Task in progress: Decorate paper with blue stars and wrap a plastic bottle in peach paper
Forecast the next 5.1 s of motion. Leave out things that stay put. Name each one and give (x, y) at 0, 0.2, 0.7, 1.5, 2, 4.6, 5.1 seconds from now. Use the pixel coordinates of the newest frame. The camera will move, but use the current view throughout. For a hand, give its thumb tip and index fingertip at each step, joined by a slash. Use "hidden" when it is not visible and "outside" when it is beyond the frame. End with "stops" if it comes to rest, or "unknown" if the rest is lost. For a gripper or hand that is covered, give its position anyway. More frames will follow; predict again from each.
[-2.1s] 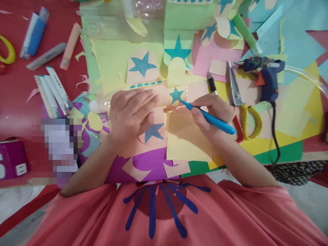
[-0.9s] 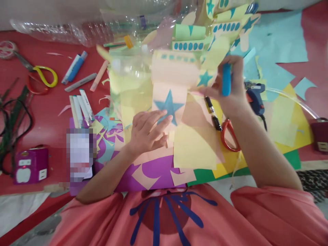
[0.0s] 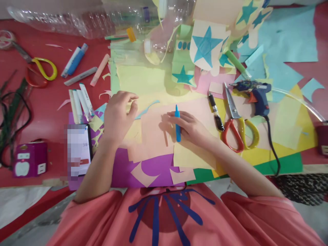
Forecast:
blue marker: (178, 125) (174, 129) (171, 123) (173, 123) (174, 122) (211, 113) (268, 93)
large peach paper sheet: (163, 122) (163, 122) (163, 122) (164, 124) (166, 123) hidden (185, 111)
left hand: (135, 103)/(141, 102) (144, 113)/(147, 114) (133, 116)/(145, 101) (125, 110)/(135, 100) (127, 144)/(136, 140) unknown
right hand: (176, 125)/(166, 121) (173, 130)/(163, 125) (164, 160)/(156, 144) (168, 148)/(166, 151) (168, 148)/(175, 154) (214, 116)/(203, 115) (232, 114)/(246, 104)

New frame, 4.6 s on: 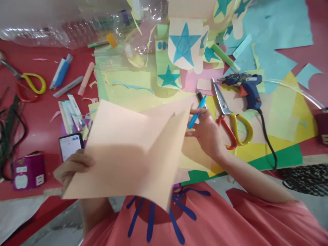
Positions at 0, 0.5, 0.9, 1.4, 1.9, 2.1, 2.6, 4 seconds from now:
blue marker: (196, 114) (247, 91) (265, 96) (205, 116) (185, 128) (180, 133) (172, 147) (95, 118)
small marker cap: hidden hidden hidden hidden (139, 130) (150, 134) (155, 149) hidden
large peach paper sheet: hidden (170, 114) (162, 123) (162, 123) (162, 123) (162, 123) (162, 123) (160, 131)
right hand: (200, 116)/(191, 115) (219, 113)/(232, 101) (235, 116)/(234, 112) (206, 128)/(207, 118) (189, 132)/(184, 128) (184, 137)/(179, 133) (174, 149)/(170, 148) (183, 103)/(177, 87)

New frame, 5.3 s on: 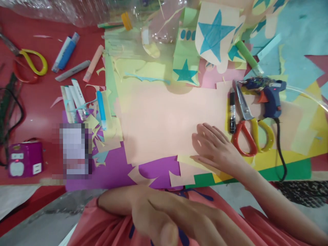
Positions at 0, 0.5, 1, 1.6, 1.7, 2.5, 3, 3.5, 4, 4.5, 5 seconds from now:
right hand: (193, 154)/(192, 136) (206, 150)/(198, 148) (194, 157)/(185, 155) (191, 146)/(183, 134) (189, 145)/(182, 129) (192, 137)/(186, 130) (191, 137)/(186, 125) (190, 134)/(187, 124) (192, 134)/(187, 125) (177, 152)/(167, 143) (175, 154)/(167, 143)

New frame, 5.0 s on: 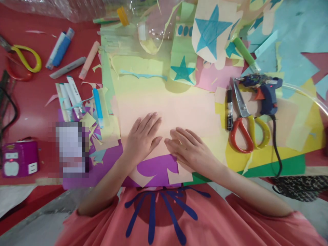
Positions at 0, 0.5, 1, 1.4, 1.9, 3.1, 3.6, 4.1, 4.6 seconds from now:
left hand: (160, 136)/(161, 119) (159, 137)/(161, 119) (160, 137)/(161, 119) (160, 136)/(158, 118) (159, 136)/(158, 118) (164, 154)/(166, 142) (143, 157)/(143, 144) (148, 156)/(148, 142) (151, 155)/(155, 139)
right hand: (173, 152)/(165, 141) (173, 152)/(165, 141) (173, 150)/(165, 141) (173, 150)/(165, 141) (197, 147)/(189, 140) (202, 151)/(196, 140) (212, 151)/(208, 139) (203, 148)/(200, 140) (204, 144)/(197, 136)

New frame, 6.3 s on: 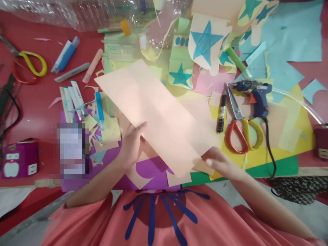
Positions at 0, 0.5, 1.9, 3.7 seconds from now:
large peach paper sheet: (156, 118) (165, 101) (167, 80) (123, 85)
large scissors with red and yellow handles: (239, 120) (239, 120) (239, 120) (220, 161)
right hand: (199, 158)/(186, 152) (177, 116)/(183, 124) (190, 109)/(193, 108) (241, 187)/(211, 165)

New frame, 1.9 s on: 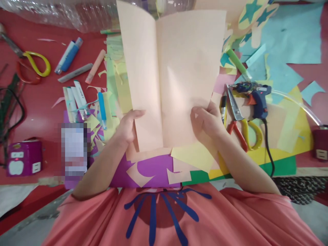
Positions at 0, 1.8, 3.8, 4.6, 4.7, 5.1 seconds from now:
large peach paper sheet: (169, 81) (126, 86) (129, 85) (128, 84) stops
large scissors with red and yellow handles: (239, 120) (220, 161) (201, 160) (200, 159) stops
left hand: (146, 111)/(145, 111) (126, 107)/(127, 106) (125, 108)/(127, 102) (125, 109)/(126, 100) stops
right hand: (191, 110)/(194, 109) (241, 186)/(212, 164) (214, 178)/(190, 162) (209, 175)/(191, 163) (207, 175)/(191, 164) (205, 177)/(192, 165)

